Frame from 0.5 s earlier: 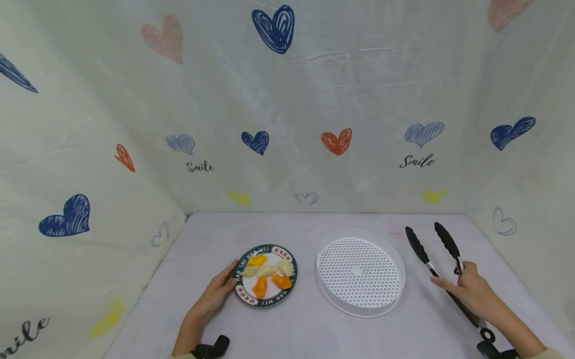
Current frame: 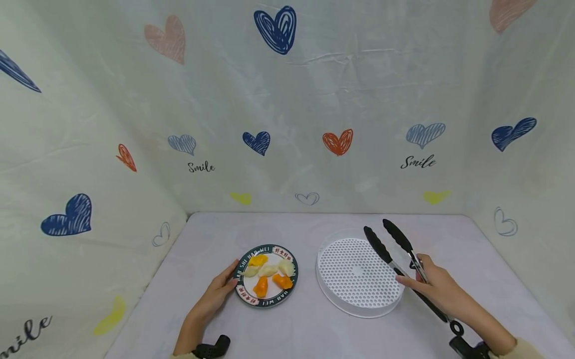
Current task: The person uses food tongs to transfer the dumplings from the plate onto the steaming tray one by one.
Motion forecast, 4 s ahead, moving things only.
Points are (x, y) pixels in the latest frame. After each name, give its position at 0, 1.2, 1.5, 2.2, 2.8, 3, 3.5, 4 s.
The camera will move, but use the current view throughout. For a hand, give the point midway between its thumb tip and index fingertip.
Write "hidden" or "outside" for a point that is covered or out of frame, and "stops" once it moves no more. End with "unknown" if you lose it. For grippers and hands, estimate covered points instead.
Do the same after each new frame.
black-tipped metal tongs: (411, 270) (318, 280) (312, 285) (304, 288) (300, 285) (300, 285) (299, 281) (298, 280)
right hand: (408, 269) (312, 285) (307, 289) (298, 293) (293, 290) stops

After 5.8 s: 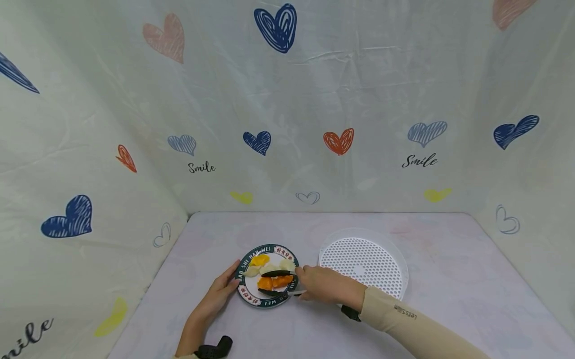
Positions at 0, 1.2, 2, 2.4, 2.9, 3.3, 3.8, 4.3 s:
black-tipped metal tongs: (300, 283) (300, 286) (300, 282) (300, 281) (314, 269) (339, 261) (366, 256) (377, 259)
orange dumpling: (265, 284) (263, 286) (265, 281) (264, 278) (275, 263) (297, 251) (327, 243) (341, 248)
right hand: (296, 291) (296, 294) (296, 291) (296, 288) (311, 276) (335, 265) (365, 260) (376, 263)

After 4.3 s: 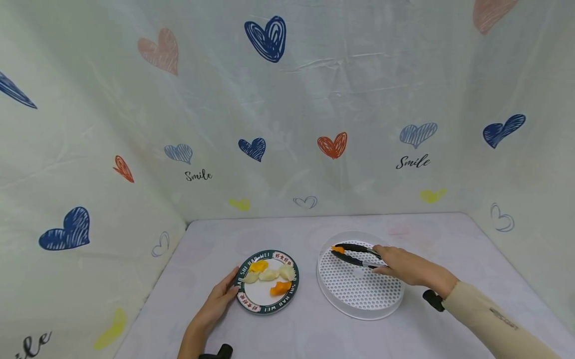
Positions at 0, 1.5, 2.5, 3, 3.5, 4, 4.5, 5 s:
black-tipped metal tongs: (375, 260) (362, 269) (322, 286) (320, 285) (319, 286) (319, 285) (324, 276) (348, 264)
orange dumpling: (280, 288) (280, 288) (280, 288) (280, 288) (280, 287) (279, 284) (278, 270) (301, 250)
right hand: (374, 265) (356, 273) (317, 291) (315, 294) (316, 294) (315, 292) (320, 281) (345, 269)

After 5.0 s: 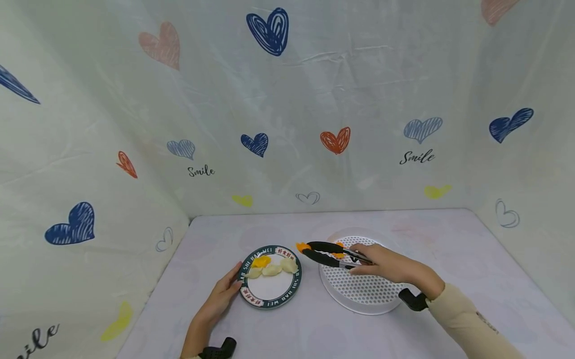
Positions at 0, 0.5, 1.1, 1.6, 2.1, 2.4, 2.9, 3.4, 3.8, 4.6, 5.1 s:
black-tipped metal tongs: (350, 260) (376, 262) (380, 269) (379, 273) (374, 270) (365, 267) (338, 279) (319, 285) (314, 286) (311, 283) (308, 282)
orange dumpling: (304, 246) (329, 249) (335, 261) (337, 266) stops
right hand: (348, 264) (374, 264) (377, 273) (376, 278) (371, 273) (360, 271) (332, 282) (315, 291) (310, 294) (306, 295) (304, 295)

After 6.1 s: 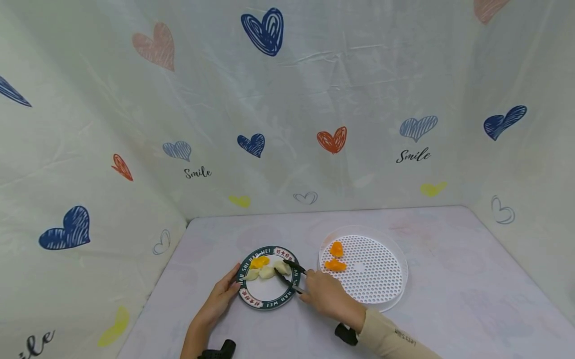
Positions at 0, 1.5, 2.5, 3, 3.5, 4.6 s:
black-tipped metal tongs: (305, 283) (322, 277) (370, 267) (381, 266) (381, 263) (376, 261)
white dumpling: (283, 268) (291, 254) (341, 241) (355, 242) stops
right hand: (303, 296) (316, 282) (365, 271) (379, 270) (381, 272) (373, 267)

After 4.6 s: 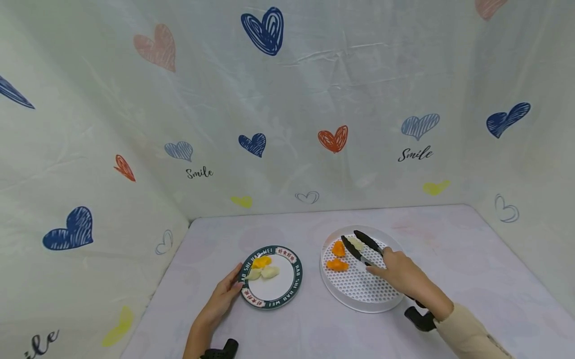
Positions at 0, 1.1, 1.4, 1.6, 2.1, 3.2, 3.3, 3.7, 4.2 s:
black-tipped metal tongs: (378, 260) (318, 284) (310, 288) (306, 289) stops
right hand: (375, 267) (313, 290) (305, 294) (301, 295) stops

